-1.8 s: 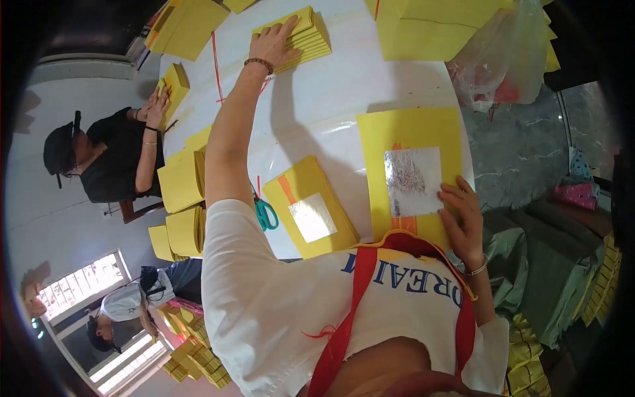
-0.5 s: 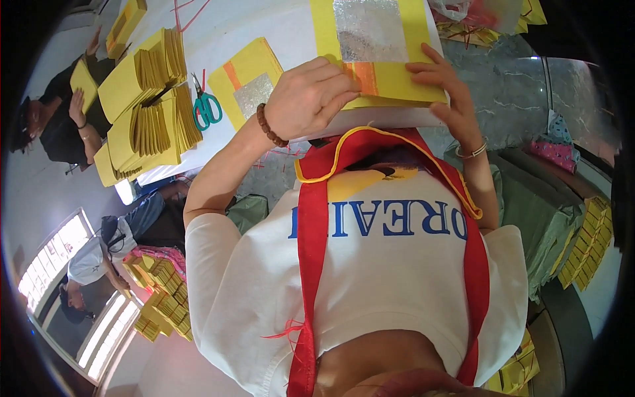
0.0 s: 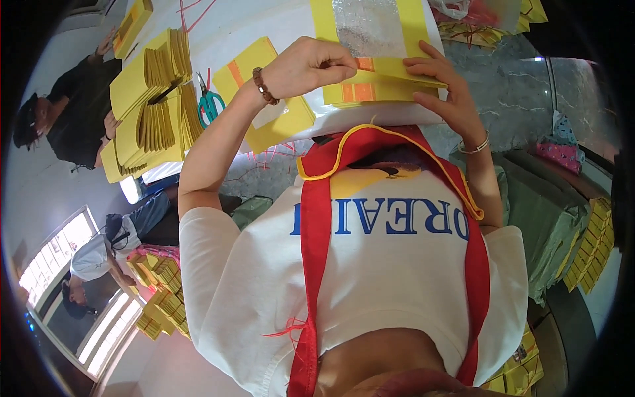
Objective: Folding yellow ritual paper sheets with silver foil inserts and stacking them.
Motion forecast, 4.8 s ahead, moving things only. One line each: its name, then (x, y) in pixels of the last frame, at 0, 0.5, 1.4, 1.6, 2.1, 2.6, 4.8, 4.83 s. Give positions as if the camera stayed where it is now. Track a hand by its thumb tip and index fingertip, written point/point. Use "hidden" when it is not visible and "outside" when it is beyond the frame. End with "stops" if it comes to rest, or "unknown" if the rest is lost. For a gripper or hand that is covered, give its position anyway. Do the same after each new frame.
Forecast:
bundle of yellow foil sheets: (371, 30) (371, 26) (381, 55) (378, 55) (377, 53) (376, 54) (379, 49) (378, 47)
left hand: (348, 74)/(346, 73) (325, 65)/(352, 47) (343, 55)/(344, 64) (343, 55)/(343, 61) (342, 51)/(343, 57) (336, 52)/(334, 46) (381, 74)/(388, 43) (377, 71)/(387, 41)
right hand: (415, 94)/(410, 72) (421, 77)/(411, 62) (415, 71)/(414, 58) (416, 66)/(419, 44) (410, 63)/(410, 46) (410, 62)/(411, 47) (481, 35)/(446, 12) (484, 34)/(449, 11)

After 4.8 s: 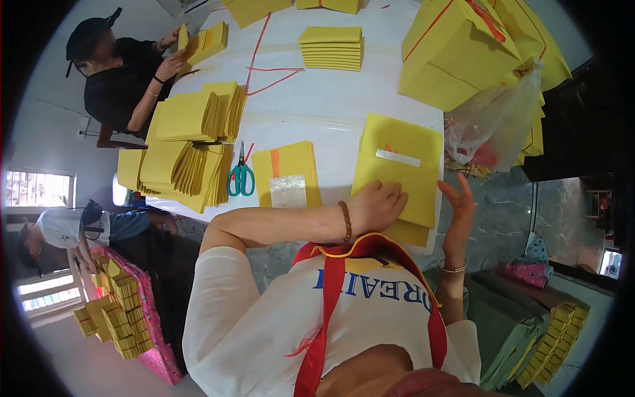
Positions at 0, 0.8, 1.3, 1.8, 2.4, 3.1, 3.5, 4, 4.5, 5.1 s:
stack of folded yellow papers: (330, 50) (330, 50) (330, 50) (330, 49) (334, 47) (334, 46) (350, 41) stops
bundle of yellow foil sheets: (395, 189) (336, 37) (335, 44) hidden hidden hidden hidden hidden hidden hidden
left hand: (389, 211)/(405, 191) (321, 43)/(337, 33) (333, 67)/(344, 48) (316, 47)/(313, 56) (319, 45)/(322, 54) (319, 43)/(319, 44) (334, 36)/(336, 39) (334, 30)/(318, 32) (335, 28)/(317, 34) (319, 23)/(300, 28)
right hand: (475, 203)/(458, 175) (451, 183)/(451, 169) (368, 54)/(368, 53) (353, 58)/(360, 56) (355, 60)/(362, 57) (355, 56)/(362, 52) (365, 48)/(375, 46) (376, 38)/(380, 40) (374, 38)/(379, 42) (378, 34)/(392, 35)

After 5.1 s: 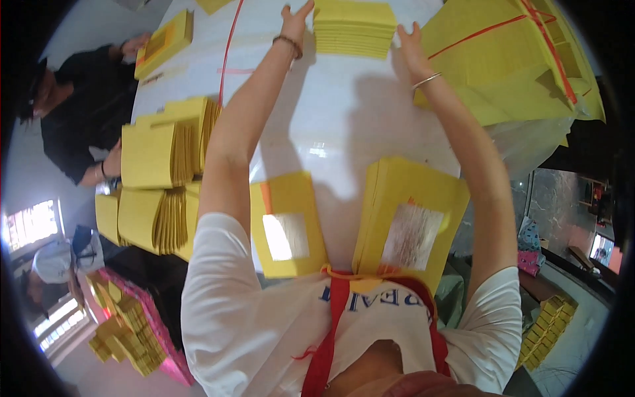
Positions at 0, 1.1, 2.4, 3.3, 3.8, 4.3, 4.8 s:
large stack of yellow foil sheets: (409, 228) (411, 219) (395, 211) (394, 223) stops
left hand: outside/(290, 5) (366, 205)/(363, 179) (345, 218)/(351, 195) (355, 284)/(366, 268) (356, 275)/(356, 268) (356, 271)/(359, 261) (354, 266)/(354, 258)
right hand: (400, 22)/(414, 21) (461, 231)/(463, 202) (445, 216)/(427, 197) (415, 275)/(414, 261) (417, 289)/(415, 264) (418, 261)/(416, 254) (419, 260)/(418, 254)

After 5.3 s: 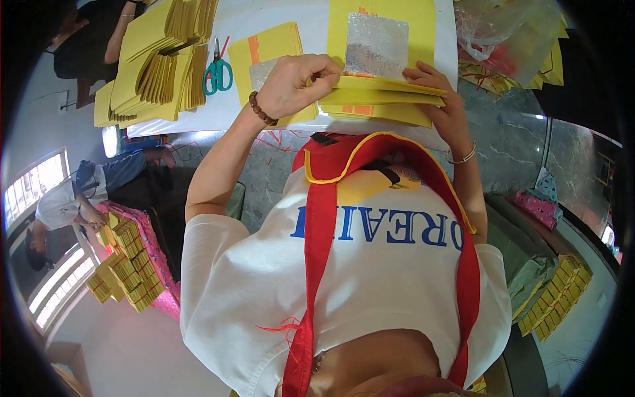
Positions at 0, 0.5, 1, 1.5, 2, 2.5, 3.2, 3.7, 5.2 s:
bundle of yellow foil sheets: (379, 46) (384, 42) (381, 72) (385, 60) (379, 55) (379, 57) (376, 57) (378, 57) outside
left hand: (333, 78)/(332, 77) (337, 83)/(345, 57) (324, 81)/(350, 67) (334, 76)/(332, 75) (338, 59)/(326, 34) (341, 39)/(335, 4) (385, 82)/(399, 50) (381, 102)/(394, 68) outside
right hand: (416, 100)/(413, 82) (424, 85)/(416, 74) (421, 102)/(412, 81) (412, 94)/(409, 81) (415, 72)/(413, 54) (414, 73)/(415, 58) (386, 119)/(387, 81) (390, 124)/(392, 84) (419, 106)/(421, 86)

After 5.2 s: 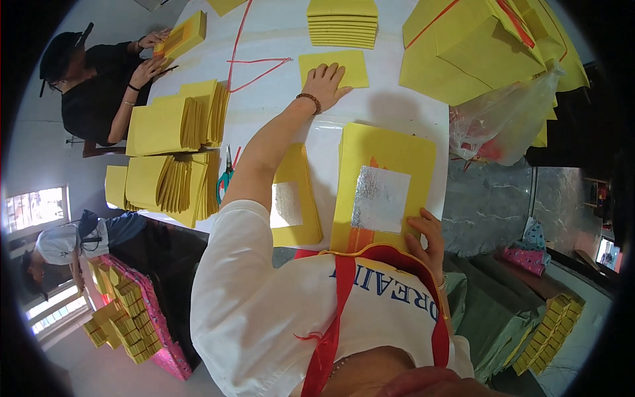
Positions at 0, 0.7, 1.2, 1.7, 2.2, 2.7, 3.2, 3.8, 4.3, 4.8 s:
bundle of yellow foil sheets: (333, 70) (338, 97) stops
bundle of yellow foil sheets: (383, 194) (383, 194) (379, 199) (380, 199) (380, 198) (380, 195) (382, 193) (379, 229) (383, 204) (381, 201)
left hand: (347, 89)/(342, 69) (337, 87)/(342, 73) (345, 254)/(357, 237) (347, 240)/(349, 233) (345, 235)/(346, 231) (345, 234)/(346, 232) (344, 246)/(362, 206) (340, 254)/(355, 240) (348, 212)/(350, 206) (350, 208)/(346, 197)
right hand: (407, 238)/(411, 223) (408, 232)/(409, 218) (413, 228)/(409, 218) (424, 224)/(407, 221) unknown

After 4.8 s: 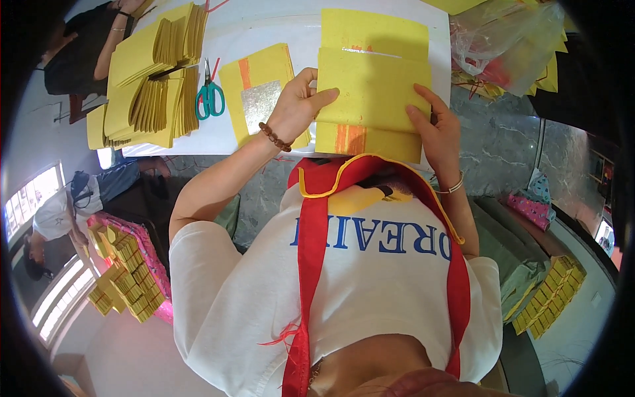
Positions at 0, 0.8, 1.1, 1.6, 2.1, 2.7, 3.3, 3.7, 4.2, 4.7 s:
bundle of yellow foil sheets: (374, 89) (371, 92) (370, 94) (371, 89) (368, 17) outside outside outside hidden hidden
left hand: (336, 92)/(333, 84) (380, 114)/(389, 83) (377, 115)/(386, 83) (372, 132)/(387, 104) (339, 36)/(357, 15) outside outside outside (336, 123)/(354, 98) (339, 135)/(340, 127)
right hand: (410, 108)/(414, 88) (409, 110)/(411, 91) (403, 134)/(413, 104) (389, 153)/(382, 127) (421, 136)/(433, 102) (396, 136)/(396, 116) (398, 134)/(397, 115) (399, 135)/(397, 117) (401, 124)/(398, 106) (431, 116)/(401, 118)

